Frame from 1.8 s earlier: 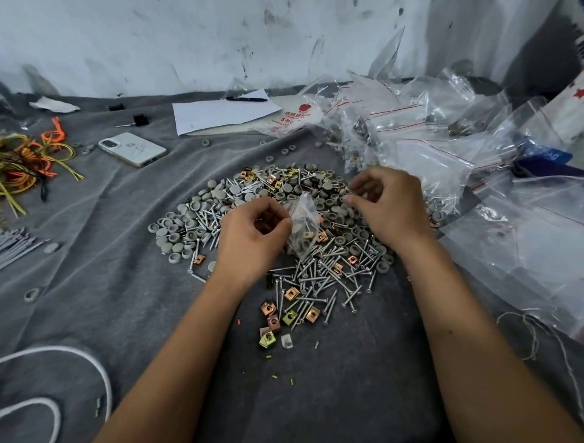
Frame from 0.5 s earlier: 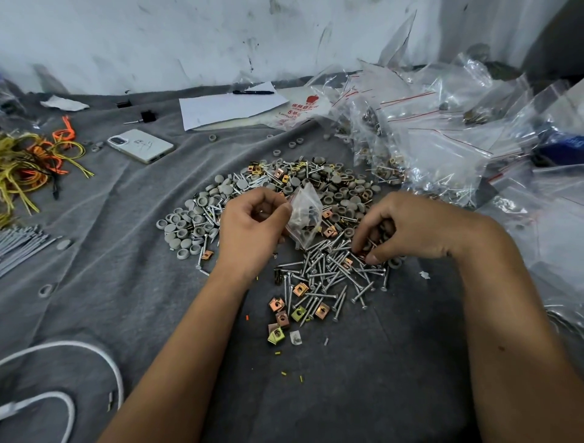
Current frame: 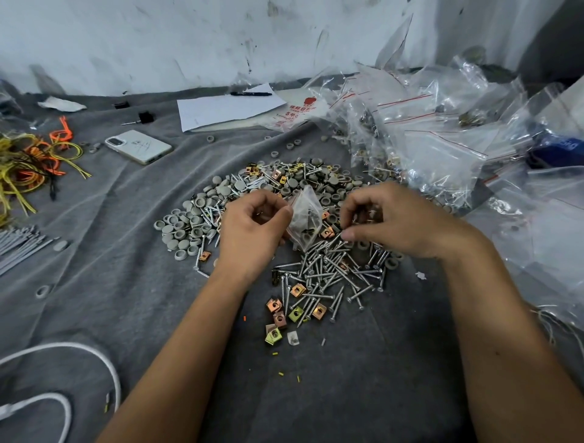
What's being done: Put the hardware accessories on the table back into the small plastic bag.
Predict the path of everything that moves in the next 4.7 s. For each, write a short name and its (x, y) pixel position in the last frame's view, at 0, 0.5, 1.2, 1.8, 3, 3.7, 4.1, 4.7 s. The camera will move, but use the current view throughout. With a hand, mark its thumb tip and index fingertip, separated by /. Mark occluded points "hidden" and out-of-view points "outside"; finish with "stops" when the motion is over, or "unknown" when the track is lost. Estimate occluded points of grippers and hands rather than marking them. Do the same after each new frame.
right hand: (342, 236)/(343, 229) (313, 214)/(309, 198) (342, 272)/(330, 259) (335, 256)/(330, 254) (308, 249)/(316, 240) (315, 213)/(316, 199) (312, 220)/(311, 207) (310, 219)/(313, 210)

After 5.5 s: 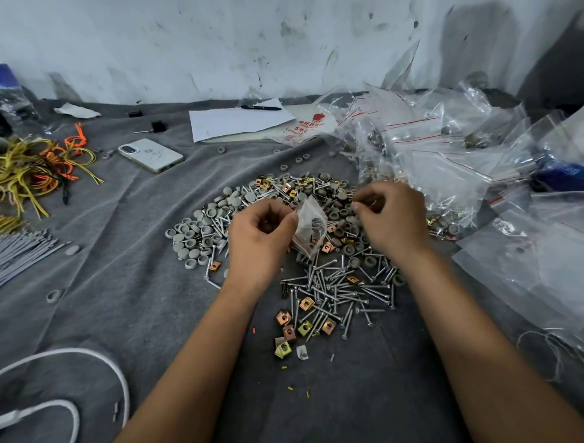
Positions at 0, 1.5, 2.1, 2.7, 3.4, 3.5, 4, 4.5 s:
right hand: (355, 203)/(353, 196) (329, 204)/(329, 192) (338, 191)/(330, 178) (340, 180)/(331, 178) (312, 185)/(304, 174) (311, 185)/(308, 178) (313, 217)/(310, 205) (295, 252)/(314, 241)

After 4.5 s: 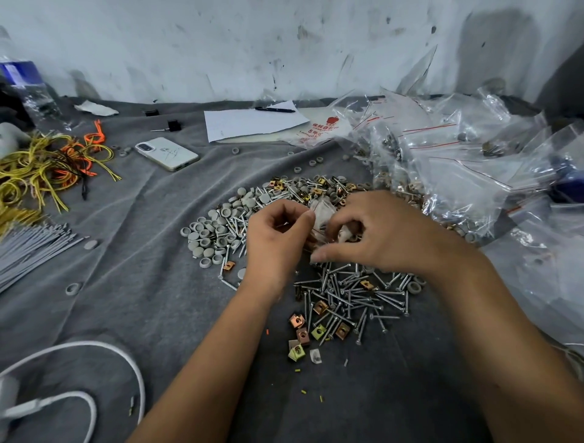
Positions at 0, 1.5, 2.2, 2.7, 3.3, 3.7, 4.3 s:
small clear zip bag with hardware: (326, 226) (338, 204) (342, 221) (347, 228) (342, 204) (331, 258) (332, 260)
left hand: (307, 215)/(309, 220) (303, 208)/(305, 223) (308, 217)/(308, 231) (312, 225)/(309, 239) (308, 215)/(310, 230) (282, 183)/(310, 219) (309, 222)/(301, 216)
right hand: (312, 256)/(330, 245) (375, 176)/(377, 176) (375, 180)/(364, 192) (379, 183)/(376, 187) (363, 188)/(357, 188) (336, 225)/(331, 229) (340, 198)/(337, 198)

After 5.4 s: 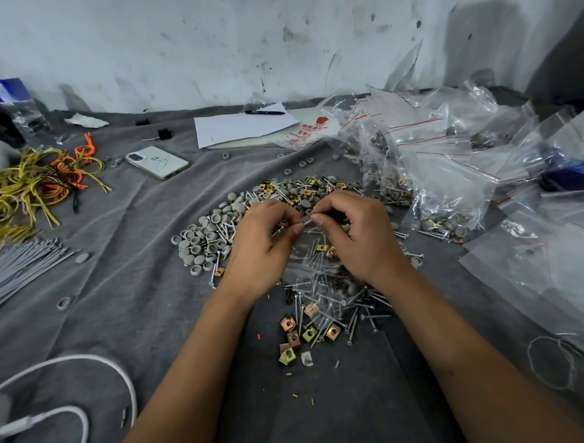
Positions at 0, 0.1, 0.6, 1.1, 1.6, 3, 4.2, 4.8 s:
small clear zip bag with hardware: (324, 267) (324, 265) (325, 254) (323, 253) (327, 262) (324, 265) stops
left hand: (300, 226)/(298, 229) (295, 226)/(296, 229) (291, 222)/(288, 226) (288, 214)/(291, 209) (302, 227)/(304, 225) (302, 224)/(304, 224) (302, 224)/(303, 221) (303, 228)/(300, 228)
right hand: (315, 216)/(315, 215) (321, 211)/(320, 212) (333, 203)/(332, 206) (335, 202)/(334, 202) (308, 224)/(311, 217) (309, 227)/(313, 226) (314, 227)/(318, 224) (314, 227)/(317, 225)

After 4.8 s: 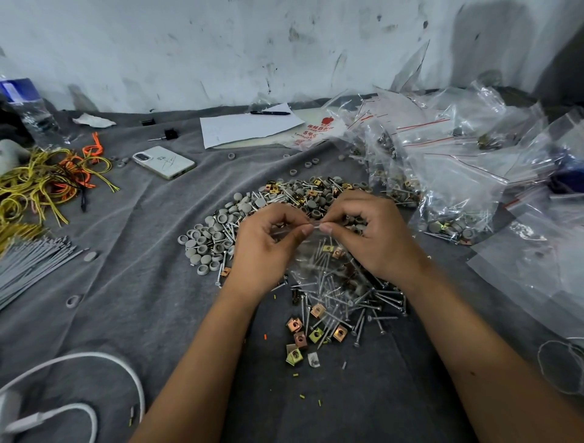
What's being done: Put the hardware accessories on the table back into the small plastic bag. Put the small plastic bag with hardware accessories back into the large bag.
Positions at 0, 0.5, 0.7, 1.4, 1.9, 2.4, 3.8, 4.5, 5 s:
small clear zip bag with hardware: (330, 269) (328, 269) (330, 267) (331, 274) (330, 278) (330, 274) (324, 226) (458, 194) (458, 194)
left hand: (310, 229)/(307, 228) (307, 228)/(306, 230) (306, 228)/(308, 232) (312, 233)/(310, 234) (313, 227)/(308, 232) (308, 220)/(305, 223) (283, 209)/(288, 214) (476, 210)/(479, 184) (486, 225)/(484, 213)
right hand: (321, 228)/(324, 226) (323, 223)/(325, 223) (323, 220)/(325, 219) (318, 230)/(319, 227) (316, 236)/(316, 234) (317, 231)/(317, 234) (347, 200)/(340, 211) (494, 181)/(500, 179) (549, 244)/(580, 246)

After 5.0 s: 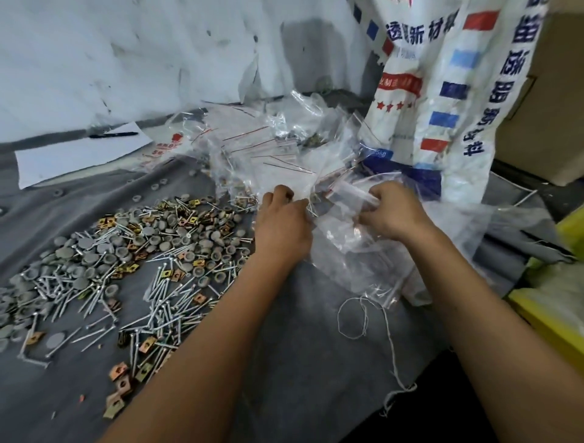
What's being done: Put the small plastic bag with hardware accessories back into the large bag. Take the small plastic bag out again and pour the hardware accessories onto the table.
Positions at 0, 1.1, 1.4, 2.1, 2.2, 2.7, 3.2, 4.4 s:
empty small clear zip bag: (349, 212) (163, 250) (91, 280) (118, 266) (124, 267) (86, 245) (83, 278) (106, 277)
left hand: (304, 216)/(305, 205) (139, 275)/(129, 260) (56, 275)/(20, 267) (101, 262)/(106, 264) (109, 259)/(102, 265) (75, 274)/(62, 282) (68, 279)/(68, 278) (90, 270)/(90, 275)
right hand: (353, 220)/(368, 216) (194, 223)/(191, 225) (132, 255)/(137, 261) (124, 254)/(131, 261) (134, 248)/(142, 250) (143, 250)/(149, 244) (147, 310)/(155, 297) (142, 299)/(151, 283)

